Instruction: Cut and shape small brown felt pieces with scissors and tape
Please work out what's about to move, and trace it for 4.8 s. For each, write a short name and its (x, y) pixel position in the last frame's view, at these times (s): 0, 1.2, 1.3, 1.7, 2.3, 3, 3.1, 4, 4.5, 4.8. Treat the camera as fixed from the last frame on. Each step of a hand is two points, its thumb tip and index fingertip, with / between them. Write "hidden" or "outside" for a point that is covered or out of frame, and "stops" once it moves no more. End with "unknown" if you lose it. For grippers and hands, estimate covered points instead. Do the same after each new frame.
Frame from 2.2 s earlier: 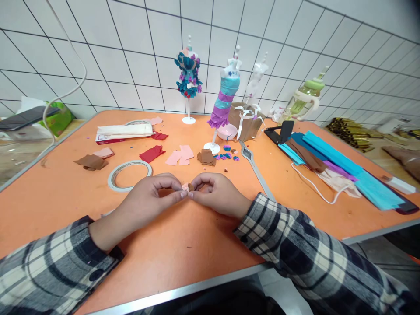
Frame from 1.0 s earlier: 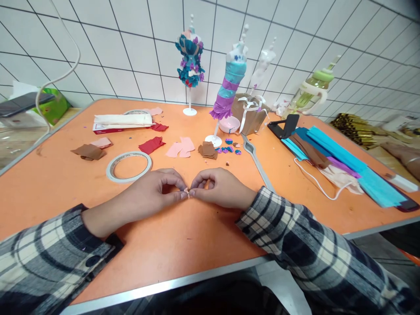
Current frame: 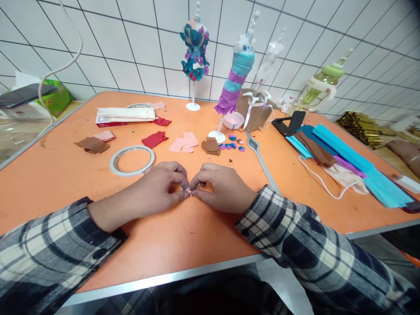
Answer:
small pink and brown felt ornament: (189, 191) (185, 188) (185, 189) (186, 188) (187, 187) (188, 188) (187, 189) (186, 185) (185, 183) (187, 182)
left hand: (189, 192)/(188, 193) (180, 186)/(181, 187) (180, 185)/(180, 189) (179, 185)/(182, 189) (181, 185)/(182, 188) (179, 185)/(182, 189) (179, 186)/(181, 189) (176, 184)/(181, 188) (177, 182)/(181, 185) (177, 181)/(178, 185)
right hand: (195, 190)/(192, 189) (188, 189)/(190, 187) (189, 188)/(189, 187) (192, 184)/(190, 187) (192, 184)/(190, 187) (310, 174)/(335, 141) (290, 184)/(291, 162) (175, 213)/(184, 194) (185, 187)/(187, 184) (187, 166)/(185, 152)

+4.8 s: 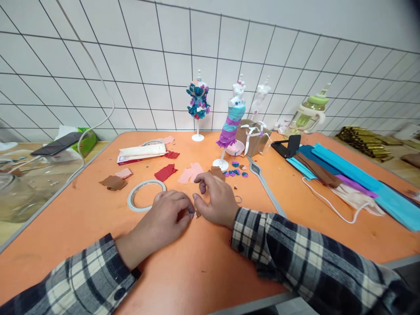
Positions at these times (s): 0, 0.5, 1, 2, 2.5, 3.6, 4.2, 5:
small pink and brown felt ornament: (197, 214) (196, 214) (196, 216) (197, 215) (195, 217) (198, 204) (193, 201) (195, 201)
left hand: (188, 213)/(189, 217) (188, 213)/(193, 216) (184, 216)/(193, 215) (188, 214)/(192, 217) (188, 214)/(191, 217) (197, 204)/(197, 202) (193, 202)/(190, 202) (200, 209)/(196, 202)
right hand: (197, 198)/(195, 185) (202, 208)/(197, 203) (201, 212)/(201, 213) (199, 211)/(197, 209) (195, 215)/(196, 217) (196, 206)/(196, 205) (205, 191)/(197, 195) (196, 202)/(198, 201)

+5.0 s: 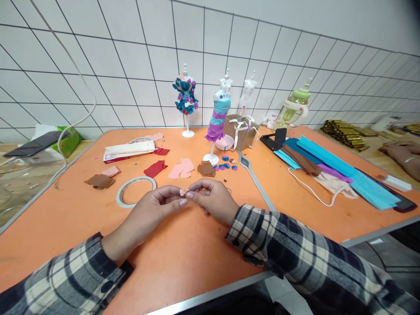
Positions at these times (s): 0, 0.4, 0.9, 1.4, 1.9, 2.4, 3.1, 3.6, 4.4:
small pink and brown felt ornament: (184, 193) (181, 192) (185, 201) (186, 206) (187, 204) (187, 193) (189, 195) (188, 196) (185, 196)
left hand: (189, 201)/(186, 195) (184, 196)/(183, 194) (191, 207)/(189, 209) (191, 209)/(188, 214) (190, 207)/(188, 212) (189, 200)/(188, 199) (189, 197)/(188, 197) (189, 201)/(188, 204) (188, 197)/(185, 200)
right hand: (184, 194)/(187, 194) (184, 198)/(188, 197) (188, 199)/(186, 196) (186, 206)/(187, 201) (187, 205)/(189, 202) (190, 197)/(194, 198) (189, 199)/(193, 199) (183, 203)/(191, 201) (185, 202)/(189, 200)

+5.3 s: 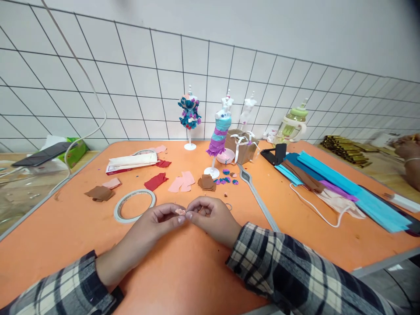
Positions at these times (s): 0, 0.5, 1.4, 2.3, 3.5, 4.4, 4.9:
small pink and brown felt ornament: (181, 212) (181, 220) (180, 218) (187, 214) (190, 219) (186, 219) (187, 211)
left hand: (187, 215)/(185, 217) (188, 227)/(184, 229) (187, 223)/(184, 229) (189, 217)/(185, 218) (192, 222)/(189, 225) (186, 213)/(183, 217) (190, 214)/(185, 216)
right hand: (186, 215)/(186, 214) (187, 222)/(188, 223) (188, 218)/(188, 217) (186, 218)/(190, 216) (187, 219)/(187, 213) (187, 215)/(187, 215) (189, 210)/(190, 210)

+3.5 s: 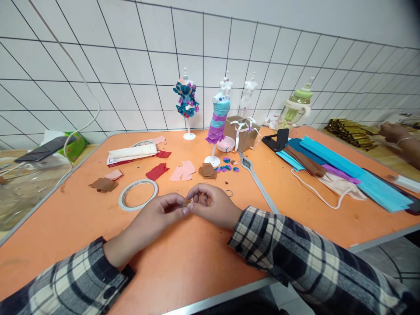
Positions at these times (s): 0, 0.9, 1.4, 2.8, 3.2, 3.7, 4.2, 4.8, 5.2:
small pink and brown felt ornament: (190, 205) (186, 205) (187, 197) (226, 173) stops
left hand: (193, 208)/(190, 212) (186, 200)/(184, 204) (190, 201)/(186, 203) (185, 200)/(185, 192) (185, 200)/(186, 193) (186, 200)/(188, 194) (186, 202)/(189, 197) (187, 201)/(191, 197) (181, 195)/(184, 192)
right hand: (188, 206)/(188, 200) (188, 202)/(188, 203) (190, 198)/(191, 197) (242, 161)/(239, 159) (238, 161)/(237, 156) (223, 183)/(221, 185) (210, 183)/(209, 187) (256, 124)/(252, 120) (264, 131)/(263, 126)

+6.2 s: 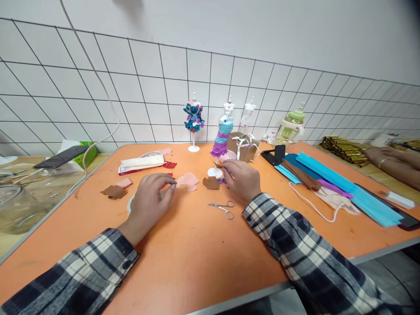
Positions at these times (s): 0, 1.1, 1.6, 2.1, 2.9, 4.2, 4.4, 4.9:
white tape roll: (139, 203) hidden (185, 203) (189, 210) (180, 196) (179, 194) (178, 196) (186, 203)
brown felt piece: (219, 163) (202, 196) stops
pink felt piece: (180, 182) (196, 208) (196, 208) (196, 208) (196, 208) (196, 208) (196, 208) hidden
right hand: (223, 170)/(220, 168) (209, 193)/(202, 190) (194, 209)/(188, 205) (194, 215)/(190, 216) (201, 207)/(203, 215) (197, 210)/(195, 215) (201, 202)/(196, 205) (201, 209)/(196, 213)

